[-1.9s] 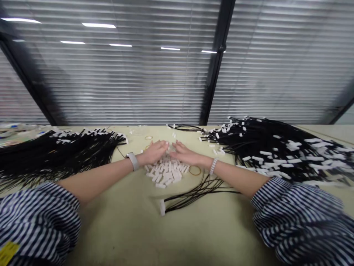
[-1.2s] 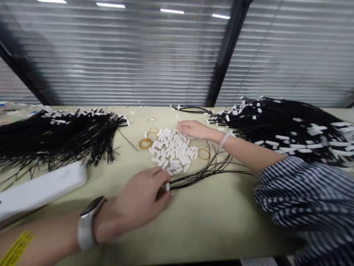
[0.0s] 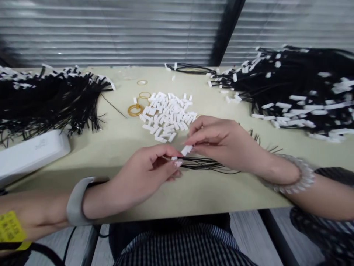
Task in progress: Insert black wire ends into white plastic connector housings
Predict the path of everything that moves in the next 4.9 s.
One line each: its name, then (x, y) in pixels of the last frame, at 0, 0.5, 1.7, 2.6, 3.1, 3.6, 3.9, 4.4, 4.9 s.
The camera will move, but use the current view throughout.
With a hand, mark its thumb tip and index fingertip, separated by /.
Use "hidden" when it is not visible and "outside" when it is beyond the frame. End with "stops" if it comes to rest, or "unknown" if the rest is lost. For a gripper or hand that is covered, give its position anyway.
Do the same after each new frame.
black wire bundle with white connector: (205, 164) (204, 164) (200, 169) (201, 166) (216, 164) (212, 170) (212, 168) (211, 170) (211, 175)
white plastic connector housing: (187, 150) (184, 148) (175, 159) (176, 154) (171, 139) (172, 140) (169, 139) (169, 140) (171, 143)
left hand: (182, 162)/(183, 164) (185, 164)/(184, 168) (175, 161)/(181, 160) (182, 159)/(177, 162) (178, 150)/(175, 153) (180, 153)/(178, 154) (179, 151)/(176, 152) (179, 152)/(176, 153) (182, 155)/(177, 160)
right hand: (191, 149)/(183, 149) (186, 149)/(177, 141) (190, 159)/(198, 166) (201, 144)/(209, 153) (256, 77)/(249, 69) (197, 134)/(192, 137) (206, 132)/(203, 138) (206, 133)/(199, 137) (203, 139)/(197, 139)

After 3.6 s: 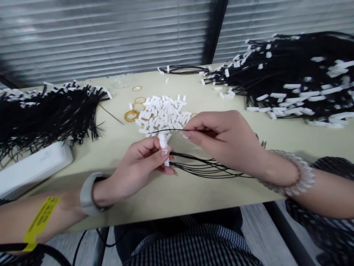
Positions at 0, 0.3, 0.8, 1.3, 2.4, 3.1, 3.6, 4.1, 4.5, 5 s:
black wire bundle with white connector: (207, 168) (207, 166) (205, 167) (207, 173) (208, 180) (209, 183) (208, 186) (208, 185) (209, 183) (210, 176)
white plastic connector housing: (163, 141) (160, 141) (161, 142) (163, 144) (169, 150) (170, 154) (169, 156) (169, 154) (168, 154) (173, 147)
left hand: (172, 153)/(170, 154) (170, 152)/(169, 153) (170, 153)/(169, 153) (174, 155)/(171, 160) (177, 160)/(170, 168) (177, 164)/(172, 173) (178, 164)/(173, 173) (178, 163)/(172, 172) (178, 162)/(171, 171) (178, 158)/(172, 164)
right hand: (186, 134)/(183, 136) (193, 131)/(192, 136) (193, 131)/(189, 136) (193, 137)/(188, 139) (183, 143)/(177, 148) (181, 147)/(180, 155) (178, 150)/(179, 159) (178, 148)/(177, 157) (176, 145)/(174, 152) (180, 141)/(180, 147)

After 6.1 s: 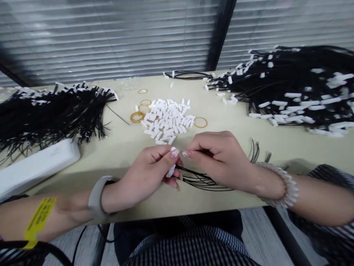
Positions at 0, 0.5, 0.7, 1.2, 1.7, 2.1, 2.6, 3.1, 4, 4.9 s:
black wire bundle with white connector: (204, 181) (203, 181) (207, 184) (207, 174) (205, 176) (201, 175) (200, 175) (201, 178) stops
white plastic connector housing: (174, 151) (175, 150) (174, 159) (167, 151) (171, 157) (171, 155) (172, 156) (173, 157) (173, 159) (170, 156)
left hand: (184, 152)/(179, 167) (182, 147)/(181, 164) (178, 146)/(181, 167) (171, 147)/(171, 164) (171, 144)/(177, 165) (171, 143)/(178, 164) (171, 142)/(180, 165) (172, 143)/(178, 169) (174, 144)/(178, 172) (169, 141)/(172, 170)
right hand: (188, 152)/(191, 162) (191, 152)/(193, 160) (194, 152)/(190, 159) (200, 148)/(203, 157) (192, 150)/(190, 156) (189, 149)/(190, 159) (190, 149)/(186, 156) (189, 149)/(185, 158) (184, 152)/(186, 160) (184, 149)/(186, 160)

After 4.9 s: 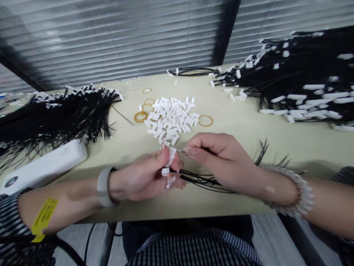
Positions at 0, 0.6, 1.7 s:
black wire bundle with white connector: (207, 181) (205, 180) (212, 170)
white plastic connector housing: (171, 157) (171, 156) (173, 146)
left hand: (170, 142)/(173, 172) (169, 139)/(176, 171) (172, 138)/(178, 160)
right hand: (186, 150)/(188, 161) (184, 149)/(183, 161) (195, 132)/(193, 136)

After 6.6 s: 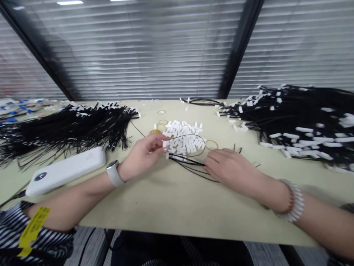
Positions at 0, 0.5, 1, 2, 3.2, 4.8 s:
black wire bundle with white connector: (196, 164) (200, 169) (201, 170) (204, 172) (193, 182) (217, 184)
white plastic connector housing: (165, 144) (172, 156) (173, 158) (175, 161) (167, 152) (178, 154)
left hand: (168, 150)/(170, 141) (170, 160)/(177, 151) (170, 162)/(178, 155) (176, 164)/(177, 163) (173, 157)/(171, 164) (185, 161)/(179, 169)
right hand: (208, 164)/(211, 168) (218, 171)/(221, 177) (218, 170)/(222, 177) (224, 175)/(226, 181) (196, 189)/(210, 195) (240, 135)/(233, 124)

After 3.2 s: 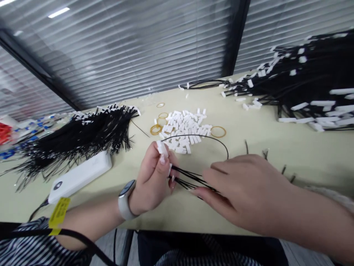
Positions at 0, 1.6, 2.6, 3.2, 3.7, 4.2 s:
black wire bundle with white connector: (195, 178) (221, 180) (218, 184) (216, 187) (229, 180) (229, 182)
white plastic connector housing: (162, 149) (176, 150) (183, 157) (186, 165) (181, 154) (169, 155)
left hand: (168, 154)/(169, 161) (183, 156)/(180, 166) (188, 164)/(185, 172) (191, 173)/(191, 182) (189, 159)/(184, 170) (177, 159)/(180, 168)
right hand: (200, 186)/(218, 190) (245, 116)/(234, 104) (207, 147)/(215, 162) (204, 157)/(199, 166) (219, 127)/(219, 127) (228, 159)/(238, 165)

